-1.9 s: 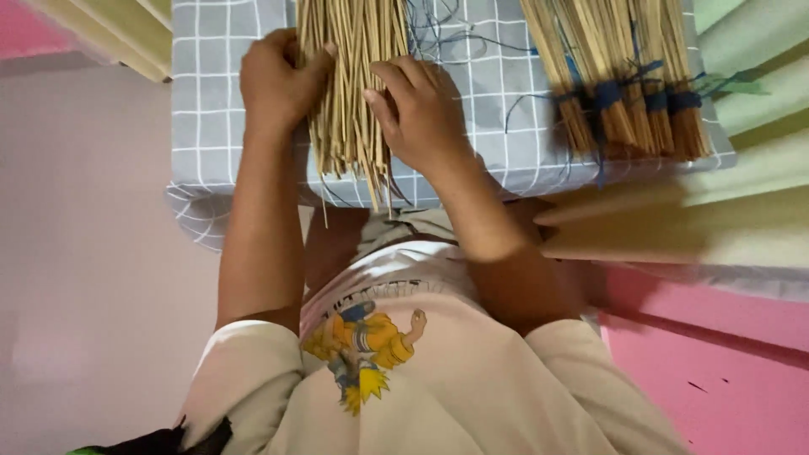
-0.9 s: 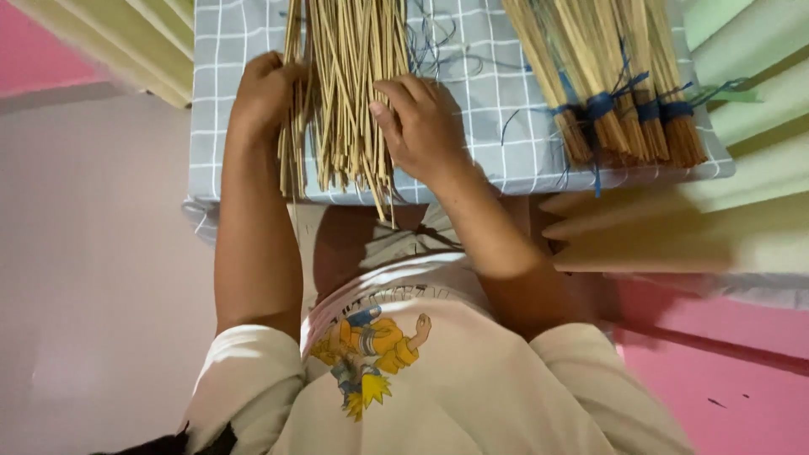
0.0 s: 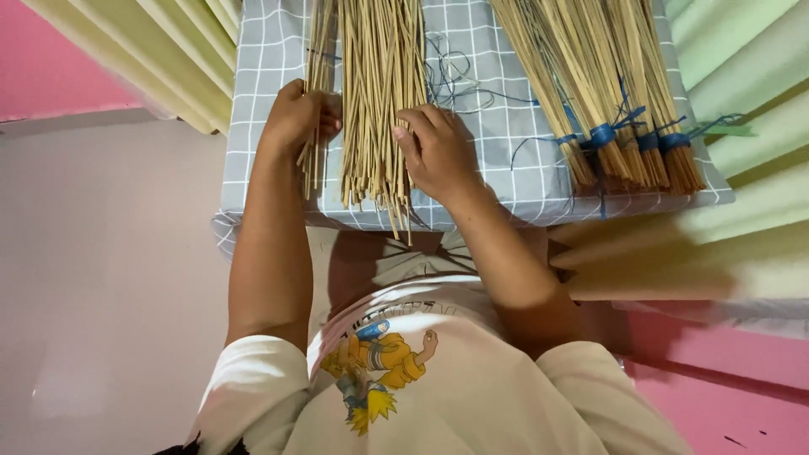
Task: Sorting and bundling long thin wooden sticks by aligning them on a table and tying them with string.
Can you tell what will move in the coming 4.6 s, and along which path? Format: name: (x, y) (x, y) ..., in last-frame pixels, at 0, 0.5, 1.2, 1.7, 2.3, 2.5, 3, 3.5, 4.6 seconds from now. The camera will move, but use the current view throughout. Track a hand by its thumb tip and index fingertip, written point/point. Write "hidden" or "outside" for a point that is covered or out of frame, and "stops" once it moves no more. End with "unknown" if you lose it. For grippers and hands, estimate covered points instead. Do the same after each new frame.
bunch of thin wooden sticks: (317, 76) (314, 62) outside outside outside outside (315, 22) (323, 55) (384, 49)
left hand: (322, 97)/(305, 83) (320, 83)/(327, 99) (288, 0)/(301, 23) outside (311, 69)/(321, 64) (294, 55)/(311, 53) (364, 93)/(402, 110) (358, 132)/(381, 145) (379, 152)/(390, 157)
right hand: (399, 131)/(399, 115) (399, 128)/(397, 118) (384, 148)/(381, 114) (383, 143)/(385, 101) (394, 135)/(396, 103) (397, 133)/(397, 103) (394, 160)/(379, 158) (406, 161)/(399, 170) (479, 138)/(465, 131)

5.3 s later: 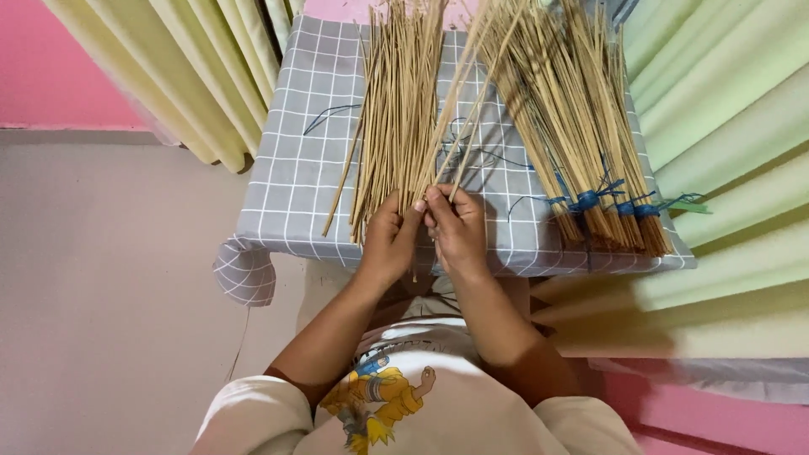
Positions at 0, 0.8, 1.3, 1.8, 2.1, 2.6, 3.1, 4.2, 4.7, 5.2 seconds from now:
bunch of thin wooden sticks: (453, 107) (467, 102) (472, 100) (559, 118) (533, 117) (540, 111) (532, 112) (516, 118) (510, 107) (547, 123)
left hand: (416, 204)/(424, 211) (422, 205)/(429, 213) (416, 205)/(419, 224) (403, 192)/(415, 207) (418, 201)/(424, 228) (420, 196)/(425, 223) (421, 204)/(430, 230) (429, 214)/(435, 249) (427, 217)/(425, 251) (416, 213)/(432, 240)
right hand: (432, 188)/(429, 188) (433, 190)/(429, 190) (428, 187)/(426, 189) (471, 176)/(458, 177) (447, 179)/(440, 178) (484, 172)/(470, 169) (462, 179)/(455, 183) (448, 185)/(438, 190) (445, 181)/(437, 181) (472, 193)/(438, 187)

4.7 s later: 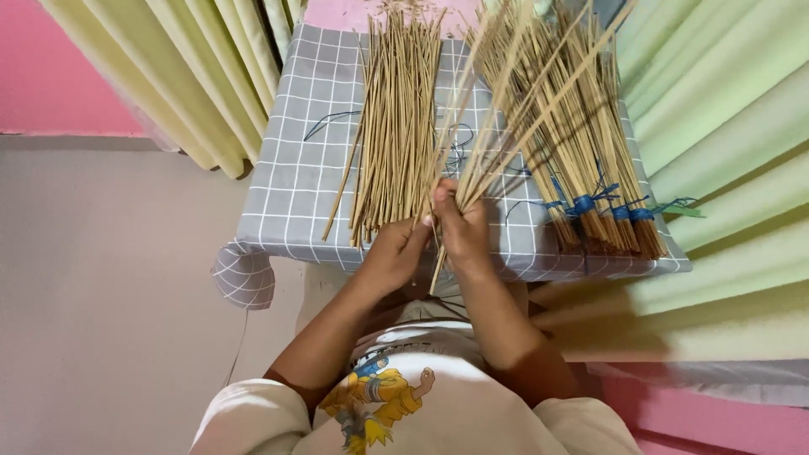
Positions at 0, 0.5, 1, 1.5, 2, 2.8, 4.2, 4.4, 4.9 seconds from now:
bunch of thin wooden sticks: (506, 114) (541, 129) (522, 137) (388, 140) (492, 133) (522, 125) (546, 107) (543, 111) (537, 107)
small handful of wooden sticks: hidden hidden hidden hidden hidden hidden (372, 140) (366, 129) (349, 103)
left hand: (425, 221)/(424, 255) (414, 217)/(430, 243) (409, 211)/(413, 242) (374, 187)/(387, 213) (405, 200)/(424, 220) (418, 217)/(419, 243) (378, 164)/(369, 164) (362, 154)/(356, 155) (344, 138)/(337, 144)
right hand: (443, 186)/(434, 186) (469, 198)/(436, 191) (448, 206)/(435, 206) (377, 251)/(381, 252) (435, 210)/(426, 221) (446, 187)/(433, 191) (504, 159)/(491, 185) stops

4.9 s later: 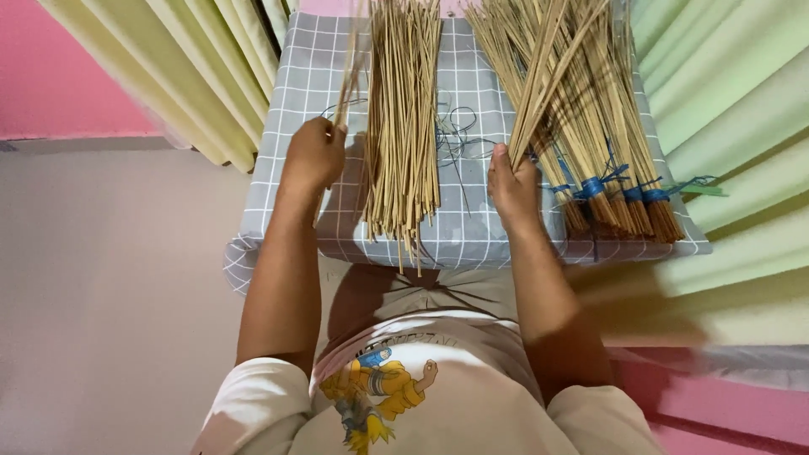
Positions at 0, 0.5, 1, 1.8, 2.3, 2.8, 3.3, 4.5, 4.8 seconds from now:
bunch of thin wooden sticks: (541, 88) (524, 77) (436, 60) (513, 73) (562, 86) (429, 97) (524, 80) (548, 85) (550, 81)
small handful of wooden sticks: (345, 95) (345, 72) (315, 80) (400, 108) (406, 113) (372, 100) (439, 118) (407, 126) hidden
left hand: (341, 130)/(335, 137) (341, 105)/(354, 114) (322, 108)/(338, 109) (402, 157)/(410, 168) (404, 169)/(418, 179) (380, 151)/(399, 154) (413, 181)/(423, 185) (406, 183)/(424, 199) (441, 208)/(440, 219)
right hand: (502, 146)/(490, 175) (469, 134)/(461, 145) (408, 100)/(394, 113) (455, 130)/(442, 153) (484, 131)/(468, 134) (409, 196)/(410, 215) (423, 159)/(421, 163) (468, 138)/(450, 153) (455, 140)/(448, 143)

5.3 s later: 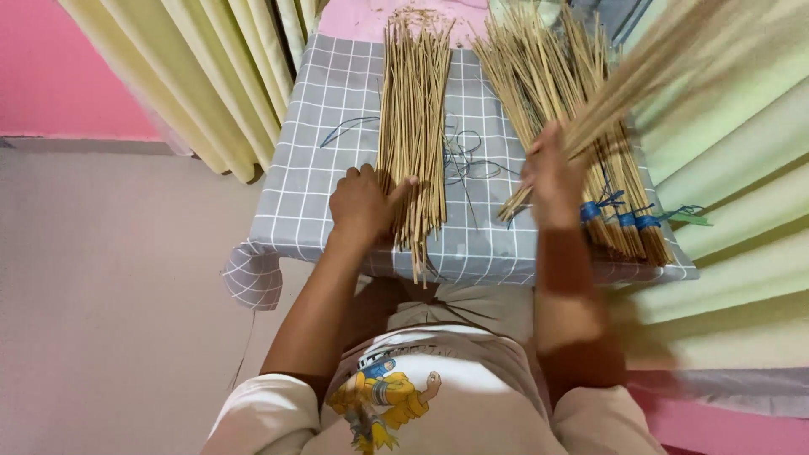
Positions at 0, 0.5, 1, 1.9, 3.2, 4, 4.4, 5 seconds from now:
bunch of thin wooden sticks: (613, 99) (573, 108) (573, 107) (576, 107) (624, 108) (528, 103) (429, 116) (424, 113)
small handful of wooden sticks: hidden (383, 119) (358, 105) (356, 98) (371, 125) (392, 127) (342, 113) (341, 118)
left hand: (415, 182)/(372, 185) (379, 170)/(370, 179) (357, 160)/(345, 144) (355, 118)/(365, 129) (367, 173)/(383, 176) (391, 177)/(405, 172) (372, 156)/(379, 142) (372, 159)/(378, 158)
right hand: (561, 120)/(536, 150) (521, 155)/(503, 177) (520, 155)/(503, 177) (522, 154)/(504, 177) (532, 133)/(526, 136) (469, 176)/(462, 193) (409, 218)/(416, 247) (428, 222)/(424, 243)

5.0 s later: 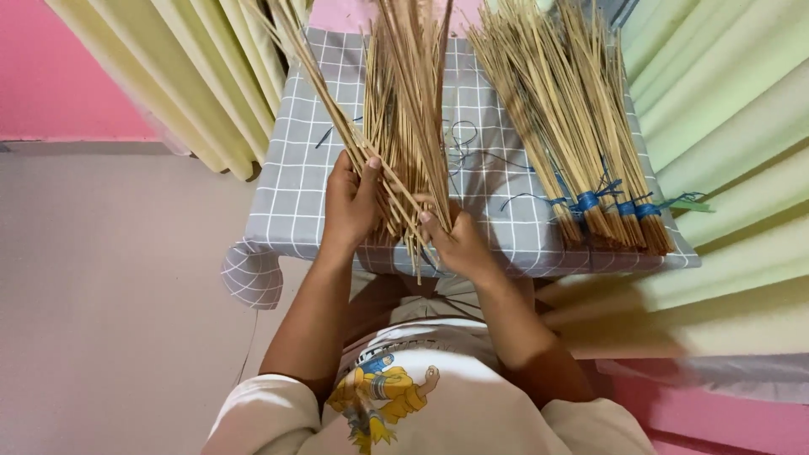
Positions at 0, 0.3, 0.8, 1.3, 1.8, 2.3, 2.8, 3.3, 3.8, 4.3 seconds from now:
bunch of thin wooden sticks: (420, 107) (346, 111) (408, 111) (498, 110) (430, 111) (513, 109) (534, 108) (552, 107) (551, 108) (578, 108)
small handful of wooden sticks: (335, 114) (362, 117) (355, 123) (351, 116) (395, 130) (436, 127) (440, 133) (435, 126) (437, 134) hidden
left hand: (367, 155)/(374, 154) (390, 173)/(396, 166) (375, 159)/(385, 154) (376, 162)/(390, 162) (400, 174)/(412, 182) (424, 189)/(434, 203) (420, 196)/(425, 220) (416, 195)/(419, 226) (417, 198)/(417, 231) (418, 197)/(423, 234)
right hand: (426, 218)/(422, 240) (411, 216)/(410, 229) (405, 230)/(404, 233) (436, 215)/(430, 205) (412, 204)/(419, 229) (446, 169)/(439, 198) (456, 168)/(448, 166) (470, 163)/(454, 176) (463, 167)/(455, 167) (473, 164)/(466, 164)

